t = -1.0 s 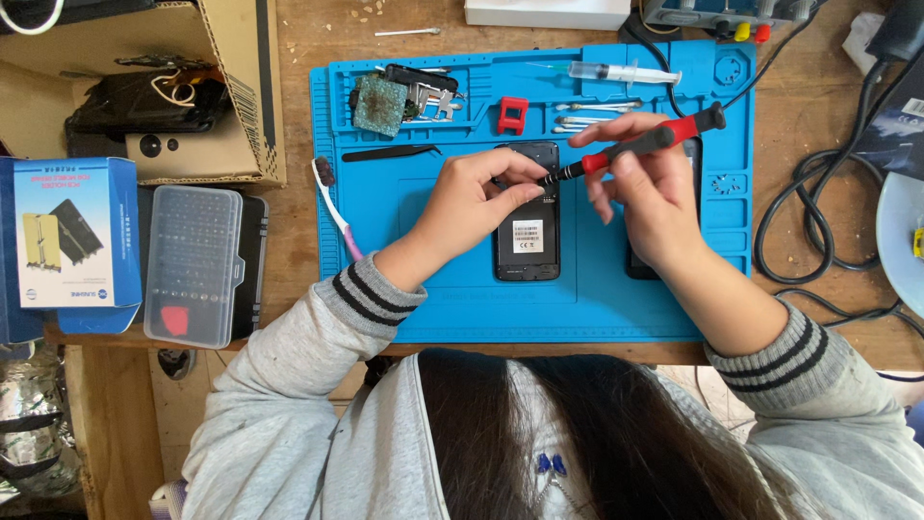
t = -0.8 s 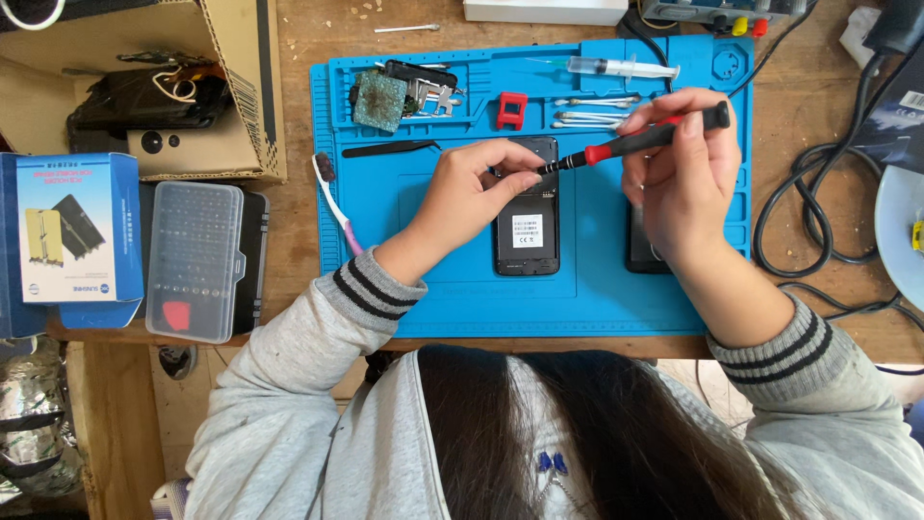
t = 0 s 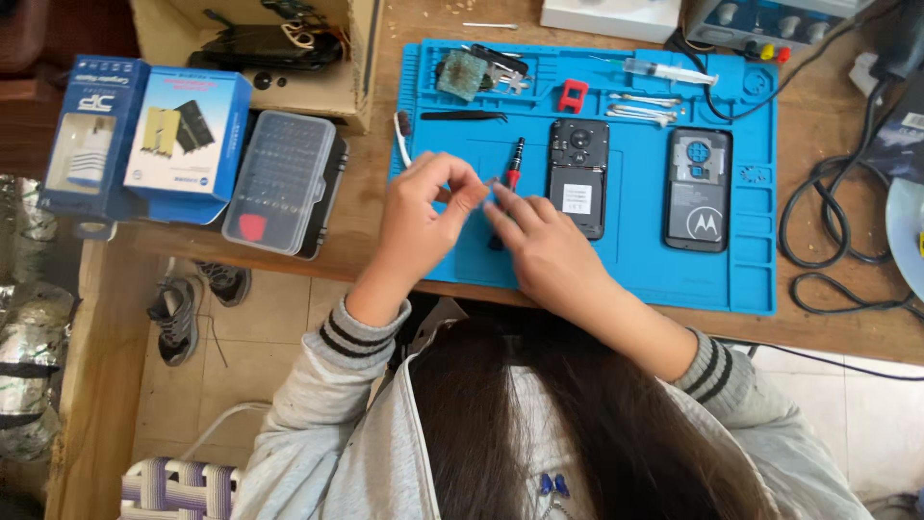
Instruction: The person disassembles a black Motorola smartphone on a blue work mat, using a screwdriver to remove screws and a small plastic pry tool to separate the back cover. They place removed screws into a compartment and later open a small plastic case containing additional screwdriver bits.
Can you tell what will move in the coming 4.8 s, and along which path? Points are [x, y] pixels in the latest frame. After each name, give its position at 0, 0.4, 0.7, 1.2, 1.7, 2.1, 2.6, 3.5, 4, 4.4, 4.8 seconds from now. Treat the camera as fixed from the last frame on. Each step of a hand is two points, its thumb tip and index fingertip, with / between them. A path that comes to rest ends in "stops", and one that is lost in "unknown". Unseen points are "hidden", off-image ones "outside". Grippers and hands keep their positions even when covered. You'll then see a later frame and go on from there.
red and black screwdriver: [508, 188] [457, 154] stops
black bit case with clear lid: [284, 183] [284, 183] [284, 183] [306, 174] [438, 213] [546, 226] [508, 214] [495, 209] stops
small metal screwdriver bit: [487, 185] [420, 257] [385, 257] hidden hidden hidden hidden hidden hidden [490, 209] [489, 214]
left hand: [484, 180]/[476, 185] [404, 253]/[398, 247] [324, 251]/[245, 209] [338, 216]/[264, 187] [413, 262]/[352, 196] [514, 294]/[505, 233] [493, 278]/[484, 236] [442, 271]/[415, 225] [428, 274]/[416, 232] stops
right hand: [521, 242]/[492, 204] [432, 254]/[428, 244] [387, 249]/[389, 229] [423, 248]/[393, 214] [475, 241]/[473, 274] [565, 237]/[565, 284] [543, 226]/[547, 266] [573, 197]/[525, 163] [502, 197]/[495, 198] [504, 194]/[495, 192] [494, 220]/[485, 215]

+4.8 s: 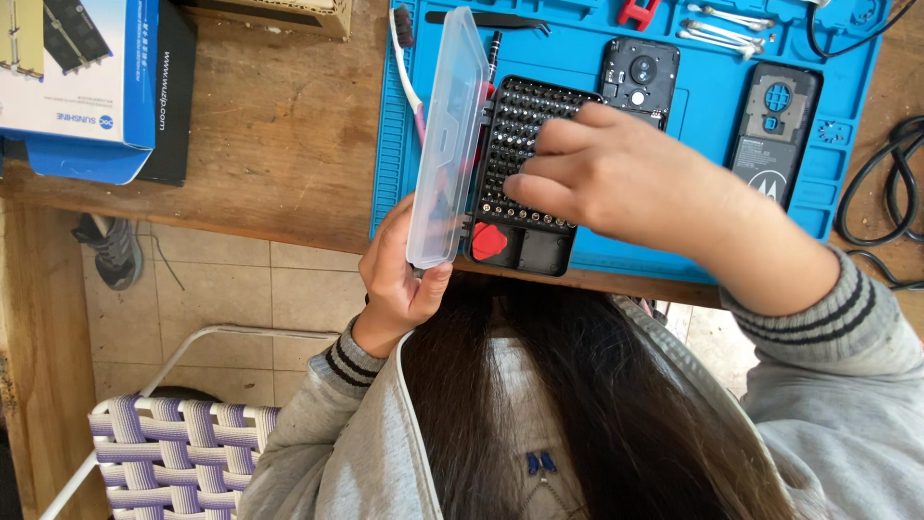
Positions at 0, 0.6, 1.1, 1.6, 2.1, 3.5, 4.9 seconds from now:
black bit case with clear lid: [527, 176] [524, 176] [521, 176] [518, 179] [520, 176] [521, 177] [580, 165]
left hand: [443, 264]/[424, 202] [444, 265]/[424, 201] [443, 262]/[421, 203] [416, 251]/[359, 203] [413, 241]/[354, 195] [414, 242]/[355, 195] [580, 228]/[555, 172]
right hand: [535, 193]/[525, 186] [541, 179]/[528, 182] [540, 181]/[513, 165] [530, 186]/[523, 183] [545, 184]/[539, 176] [529, 160]/[513, 163] [730, 154]/[746, 147]

